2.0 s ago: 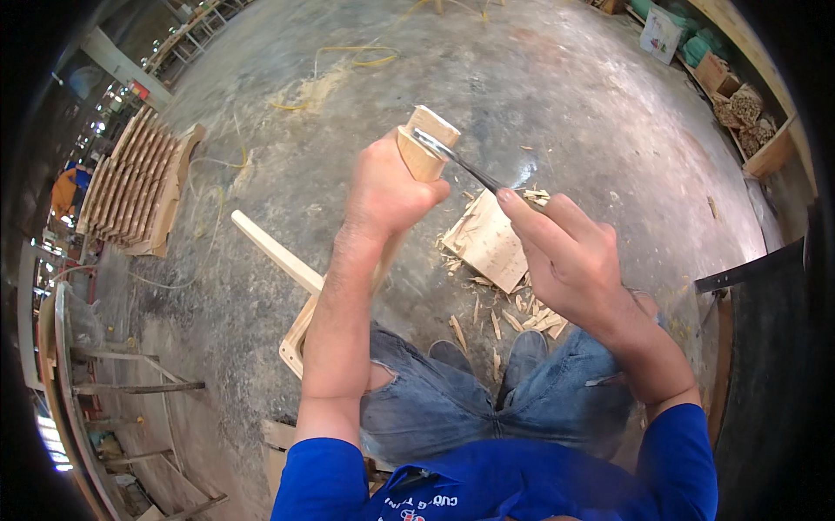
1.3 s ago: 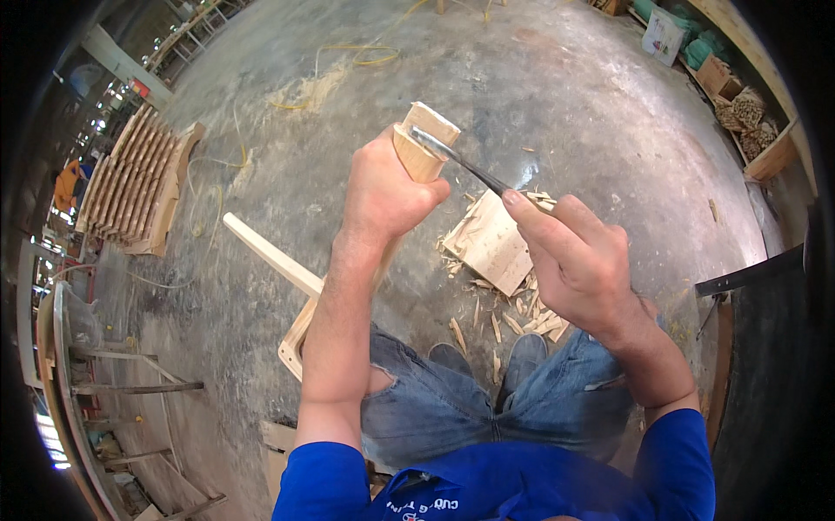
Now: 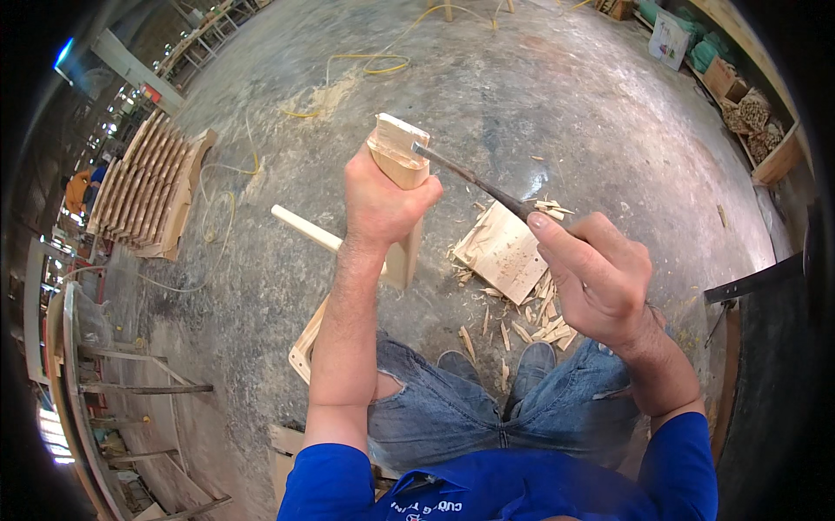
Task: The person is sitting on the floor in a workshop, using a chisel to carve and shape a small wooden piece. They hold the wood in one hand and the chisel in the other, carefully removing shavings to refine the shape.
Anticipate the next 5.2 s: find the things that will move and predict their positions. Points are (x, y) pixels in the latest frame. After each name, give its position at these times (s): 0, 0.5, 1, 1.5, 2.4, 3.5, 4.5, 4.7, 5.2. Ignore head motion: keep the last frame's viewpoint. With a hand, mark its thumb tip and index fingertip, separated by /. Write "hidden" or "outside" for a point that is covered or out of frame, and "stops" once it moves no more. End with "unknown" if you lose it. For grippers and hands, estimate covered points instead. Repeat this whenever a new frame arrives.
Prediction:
L-shaped wooden piece: (402, 255) (407, 271) (399, 271) (409, 260) (440, 259) (439, 273) (422, 324) (411, 319) (408, 321)
metal chisel: (496, 193) (499, 193) (524, 173) (509, 187) (519, 190) (585, 151) (538, 306) stops
left hand: (433, 176)/(415, 150) (451, 188)/(435, 159) (443, 185)/(426, 156) (447, 184)/(429, 157) (458, 190)/(440, 169) (491, 231)/(483, 211) (480, 305)/(478, 287) stops
right hand: (554, 245)/(537, 217) (549, 249)/(526, 216) (563, 228)/(553, 190) (550, 234)/(539, 198) (551, 233)/(538, 198) (599, 182)/(596, 145) (547, 327)/(543, 314) stops

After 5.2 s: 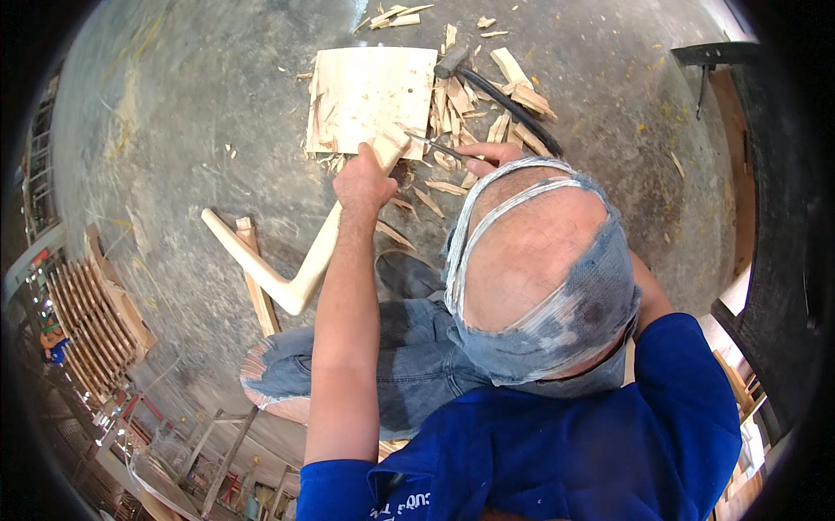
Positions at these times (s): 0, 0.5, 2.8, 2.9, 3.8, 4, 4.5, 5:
metal chisel: (450, 151) (443, 153) hidden (440, 144) (440, 143) (445, 146) (441, 145) (408, 140)

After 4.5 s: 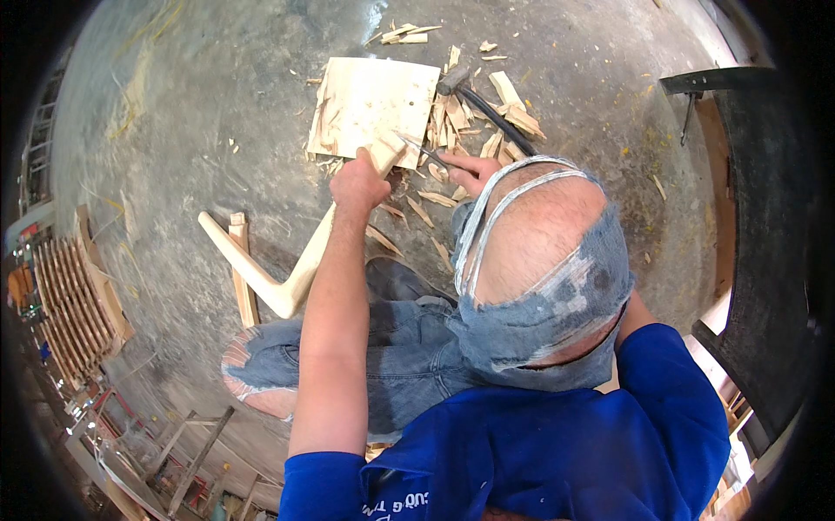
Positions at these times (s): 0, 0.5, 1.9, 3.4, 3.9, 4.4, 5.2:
L-shaped wooden piece: (311, 260) (309, 261) (313, 263) (303, 277) (310, 287) stops
metal chisel: (436, 158) (405, 150) (439, 162) (433, 154) (429, 150) (421, 143) (427, 152)
right hand: (451, 173)/(441, 155) (423, 162)/(413, 143) (450, 184)/(440, 166) (456, 177)/(444, 162) (453, 166)/(435, 152) (453, 163)/(430, 149) (455, 167)/(437, 155)

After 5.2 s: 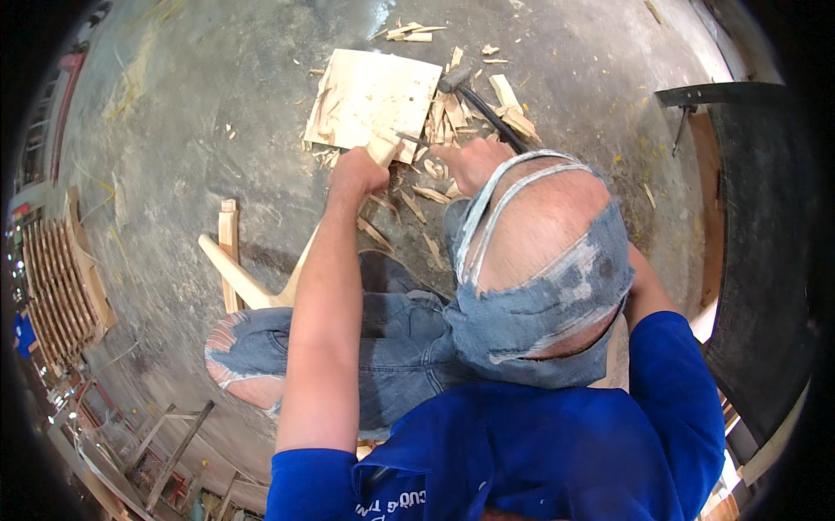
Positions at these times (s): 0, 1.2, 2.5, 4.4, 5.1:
right hand: (452, 161)/(435, 148) (451, 157)/(427, 139) (466, 180)/(439, 151) (457, 167)/(428, 149) (465, 181)/(438, 149)

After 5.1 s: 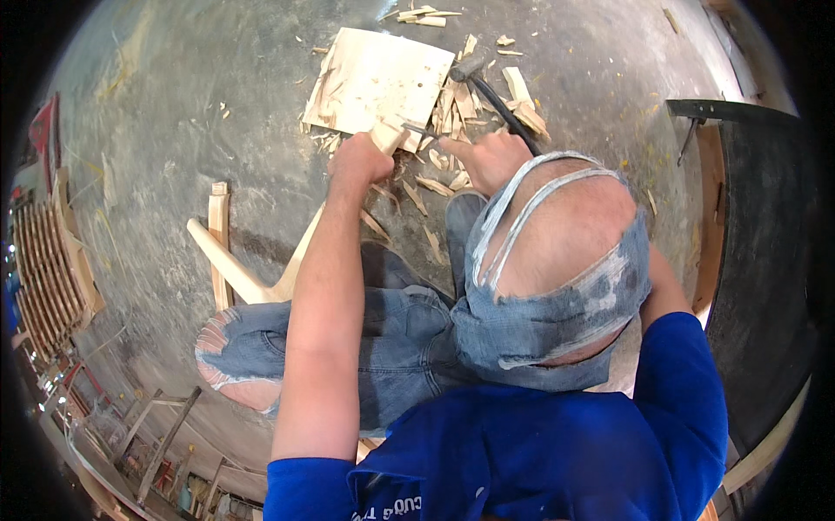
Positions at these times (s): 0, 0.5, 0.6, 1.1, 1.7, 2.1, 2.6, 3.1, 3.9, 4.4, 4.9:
L-shaped wooden piece: (295, 264) (294, 266) (296, 266) (296, 263) (295, 262) (298, 258) (296, 262) (299, 269) (245, 157) (217, 227) (210, 232)
metal chisel: (432, 135) (420, 128) (428, 137) (419, 128) (435, 139) (438, 137) (423, 131) (433, 136) outside (341, 62) outside
left hand: (377, 168)/(368, 153) (377, 168)/(368, 154) (378, 169)/(368, 155) (378, 166)/(370, 153) (377, 168)/(369, 153) (375, 169)/(367, 156) (376, 167)/(368, 152) (383, 166)/(373, 153) (225, 64)/(201, 49) (159, 104)/(113, 100) (156, 127)/(114, 116)
right hand: (470, 179)/(443, 143) (455, 155)/(428, 134) (464, 165)/(441, 142) (457, 157)/(427, 136) (475, 189)/(451, 146) (469, 182)/(442, 145) (457, 161)/(437, 144) (461, 160)/(446, 142) outside (375, 82)/(366, 47) outside/(367, 6)

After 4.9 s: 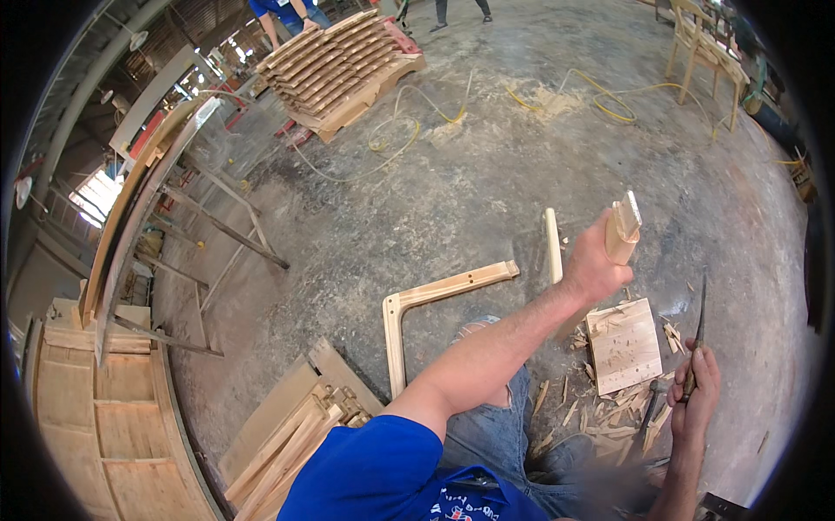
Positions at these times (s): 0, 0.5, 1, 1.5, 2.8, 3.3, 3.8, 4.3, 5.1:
L-shaped wooden piece: (571, 322) (579, 324) (575, 320) (575, 314) (580, 319) (585, 293) (593, 340) (590, 398) (616, 384)
metal chisel: (698, 339) (696, 339) (687, 339) (690, 339) (678, 339) (670, 324) (690, 322) hidden hidden
left hand: (625, 270)/(624, 229) (635, 269)/(625, 226) (627, 262)/(622, 224) (626, 266)/(622, 227) (626, 271)/(625, 235) (620, 268)/(619, 238) (645, 254)/(631, 213) (687, 363)/(685, 334) (674, 320)/(676, 321)
right hand: (698, 351)/(689, 343) (697, 351)/(688, 343) (687, 351)/(681, 344) (679, 359)/(679, 353) (673, 372)/(681, 345) (672, 356)/(683, 322) (676, 353)/(688, 320) (600, 384)/(618, 352) (611, 375)/(629, 359)

